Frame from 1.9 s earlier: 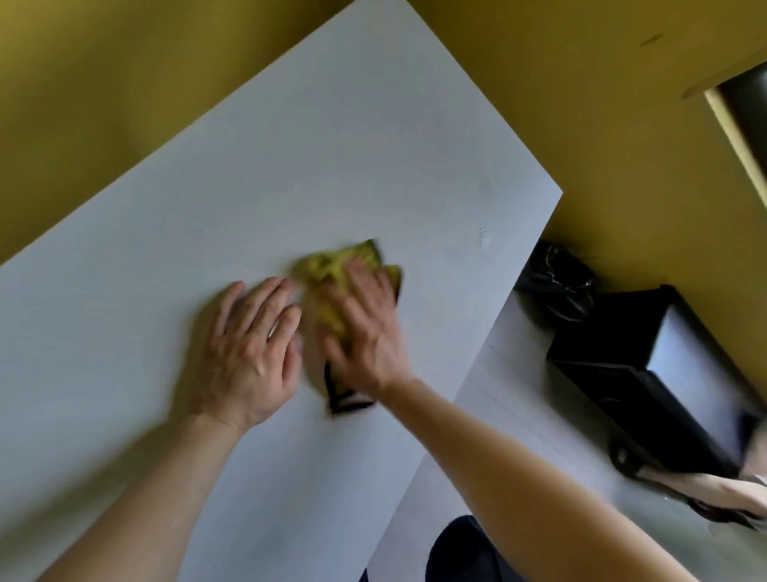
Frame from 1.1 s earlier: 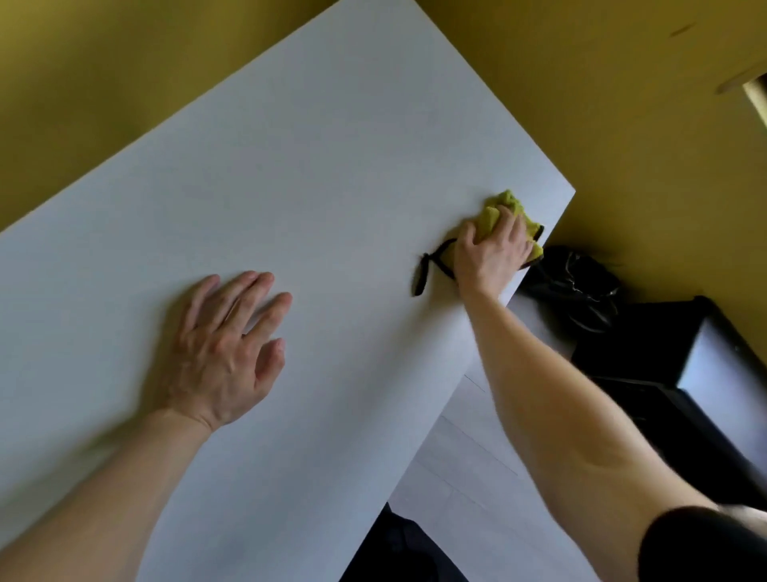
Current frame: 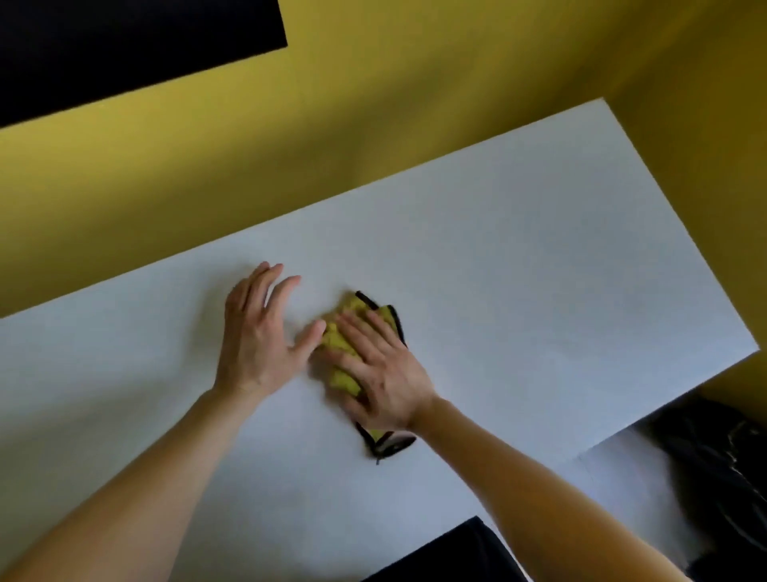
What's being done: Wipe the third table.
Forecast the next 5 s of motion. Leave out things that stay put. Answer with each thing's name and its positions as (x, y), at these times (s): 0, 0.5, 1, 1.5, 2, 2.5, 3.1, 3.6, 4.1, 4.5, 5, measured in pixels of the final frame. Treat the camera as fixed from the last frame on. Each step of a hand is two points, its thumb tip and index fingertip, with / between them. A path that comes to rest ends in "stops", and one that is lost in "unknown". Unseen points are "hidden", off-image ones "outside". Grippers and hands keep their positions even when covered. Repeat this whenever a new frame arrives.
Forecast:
yellow cleaning cloth with black trim: (362, 350) (321, 258) (328, 228) (351, 262) (357, 333) (359, 389) (404, 474) (511, 413) (631, 325) (728, 331) (673, 269)
left hand: (322, 319)/(295, 275) (324, 365)/(263, 264) (325, 369)/(264, 265) (326, 370)/(265, 265) (326, 371)/(268, 264) (318, 365)/(271, 290) (336, 530)/(316, 499) (465, 473)/(443, 415) (459, 386)/(461, 308) (462, 383)/(484, 281) (445, 346)/(439, 245)
right hand: (340, 384)/(327, 334) (300, 280)/(292, 244) (304, 250)/(306, 197) (335, 292)/(325, 243) (341, 359)/(337, 310) (343, 415)/(338, 370) (397, 506)/(372, 464) (497, 444)/(489, 399) (598, 326)/(625, 304) (681, 321)/(723, 308) (634, 270)/(668, 246)

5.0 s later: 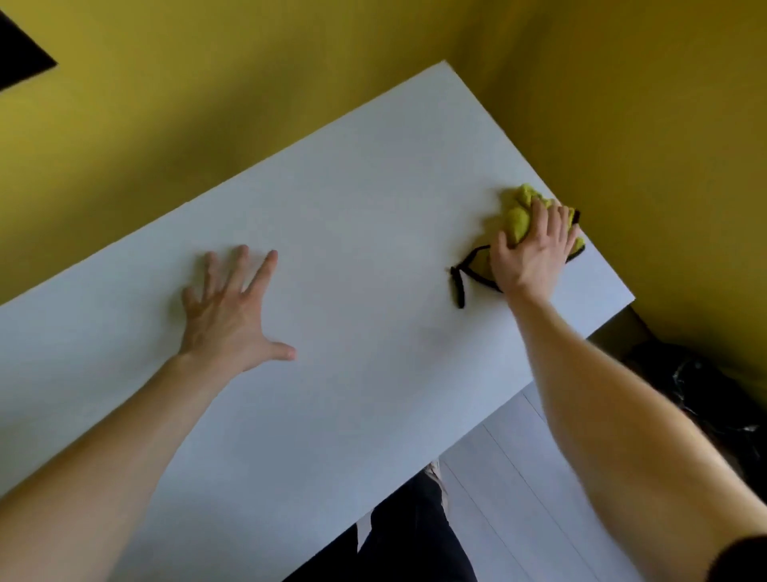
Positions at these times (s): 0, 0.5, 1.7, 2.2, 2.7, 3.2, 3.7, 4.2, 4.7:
yellow cleaning cloth with black trim: (537, 226) (524, 185) (312, 216) (339, 162) (369, 136) (374, 128) (400, 114) (451, 131) (580, 245)
long white wheeled table: (228, 372) (228, 372) (228, 372) (228, 372) (228, 372) (228, 372) (293, 324) (297, 315) (318, 295)
left hand: (302, 353)/(274, 246) (303, 351)/(261, 246) (308, 352)/(218, 250) (307, 344)/(199, 252) (243, 265)/(199, 244) (296, 192)/(239, 175) (311, 181)/(253, 174) (313, 183)/(260, 153) (494, 269)/(497, 224)
right hand: (497, 234)/(532, 201) (489, 187)/(523, 156) (283, 234)/(281, 188) (300, 165)/(324, 135) (337, 133)/(355, 112) (351, 133)/(354, 103) (378, 120)/(379, 91) (427, 142)/(431, 110) (562, 248)/(590, 227)

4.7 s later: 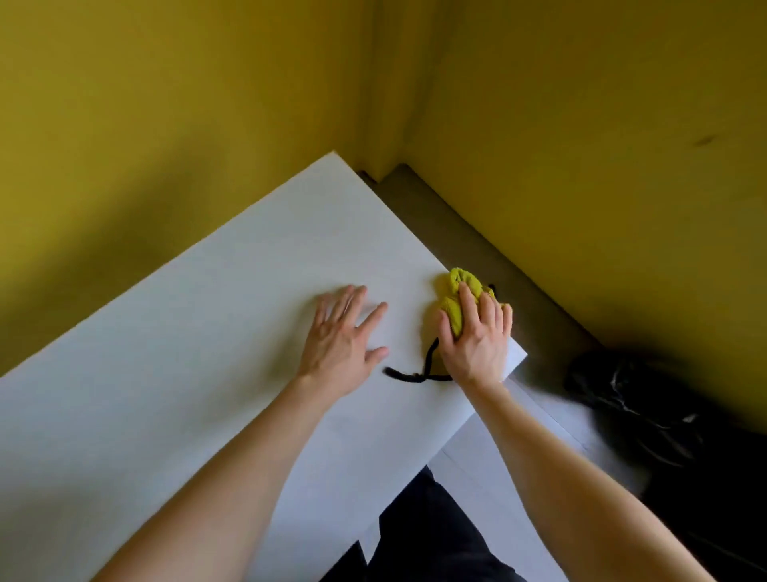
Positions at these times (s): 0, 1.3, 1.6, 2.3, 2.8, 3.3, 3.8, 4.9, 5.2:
yellow cleaning cloth with black trim: (463, 307) (481, 309) (491, 282) (435, 253) (406, 224) (406, 233) (350, 182) (385, 261) (417, 242)
long white wheeled table: (204, 420) (281, 348) (299, 337) (270, 363) stops
left hand: (384, 349)/(380, 305) (452, 259)/(424, 271) (466, 229)/(435, 242) (325, 255)/(306, 219) (323, 257)/(302, 221) (324, 263)/(303, 223) (322, 256)/(305, 221) (317, 248)/(307, 222) (352, 233)/(338, 207)
right hand: (447, 314)/(469, 289) (475, 290)/(494, 306) (488, 260)/(506, 276) (413, 255)/(424, 224) (383, 230)/(389, 200) (386, 248)/(388, 213) (330, 194)/(331, 167) (367, 271)/(367, 236) (402, 263)/(412, 228)

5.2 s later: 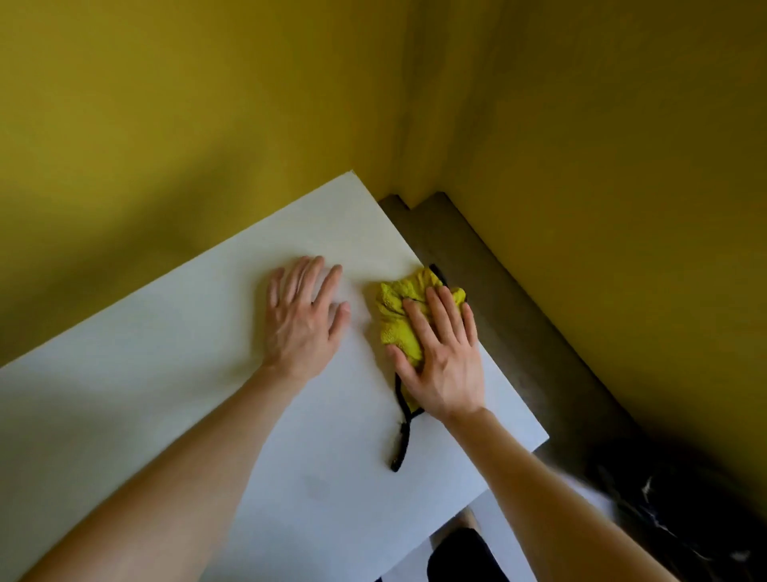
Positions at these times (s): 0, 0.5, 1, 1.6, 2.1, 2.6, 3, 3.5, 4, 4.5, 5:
yellow cleaning cloth with black trim: (415, 318) (357, 209) (371, 235) (373, 239) (500, 403) (462, 345) (476, 471) (470, 489) (417, 534) (446, 500) (481, 466)
left hand: (339, 296)/(329, 262) (366, 278)/(346, 245) (357, 284)/(345, 248) (362, 278)/(345, 247) (366, 278)/(352, 244) (391, 446)/(403, 410) (393, 447)/(403, 407) (395, 449)/(405, 411) (322, 540)/(348, 504) stops
right hand: (391, 342)/(412, 300) (344, 211)/(360, 179) (357, 239)/(367, 210) (356, 231)/(371, 204) (487, 397)/(496, 367) (454, 337)/(473, 315) (462, 466)/(502, 454) (458, 478)/(508, 473) (423, 526)/(474, 520) (445, 495)/(489, 486) (502, 468)/(535, 450)

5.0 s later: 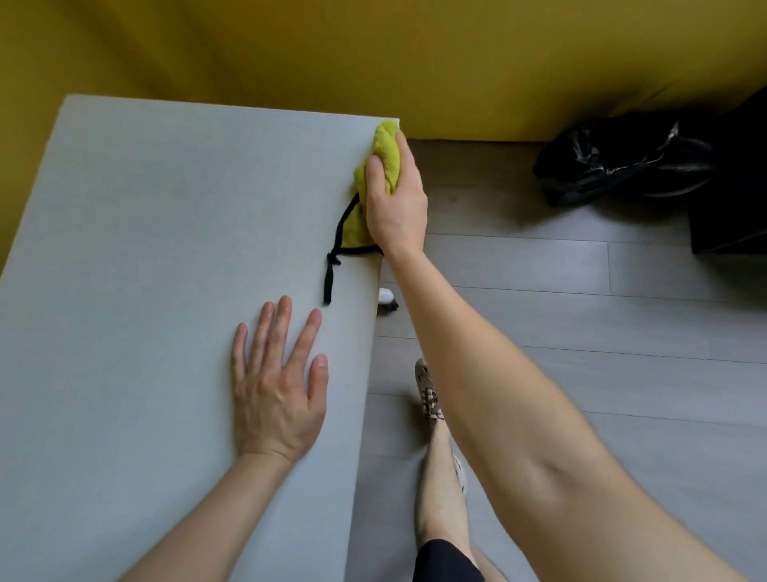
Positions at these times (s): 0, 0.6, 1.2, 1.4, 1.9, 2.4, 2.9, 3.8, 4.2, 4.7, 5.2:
yellow cleaning cloth with black trim: (374, 182) (375, 206) (367, 263) (351, 408) (345, 435) (336, 482) (330, 474) outside outside outside outside
left hand: (315, 351)/(308, 306) (312, 352)/(306, 307) (309, 352)/(308, 308) (311, 354)/(307, 309) (310, 352)/(305, 316) outside/(238, 546) outside/(236, 551) outside/(238, 555) outside outside outside
right hand: (374, 155)/(393, 129) (374, 181)/(395, 153) (367, 236)/(387, 202) (346, 390)/(363, 340) (336, 419)/(368, 368) (317, 482)/(364, 421) (323, 467)/(355, 410) outside outside outside outside

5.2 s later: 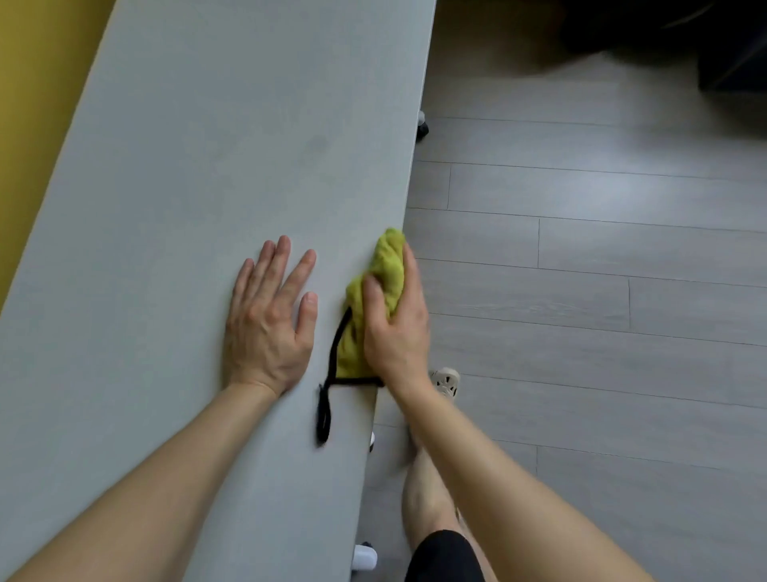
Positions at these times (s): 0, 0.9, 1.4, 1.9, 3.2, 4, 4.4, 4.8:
yellow cleaning cloth with black trim: (372, 302) (380, 246) (366, 342) (337, 487) outside outside outside outside
left hand: (307, 289)/(304, 247) (304, 288)/(304, 247) (305, 400)/(303, 361) outside/(237, 491) outside outside outside outside
right hand: (366, 275)/(399, 234) (367, 227)/(405, 196) (358, 323)/(391, 280) (327, 475)/(373, 414) outside outside outside outside

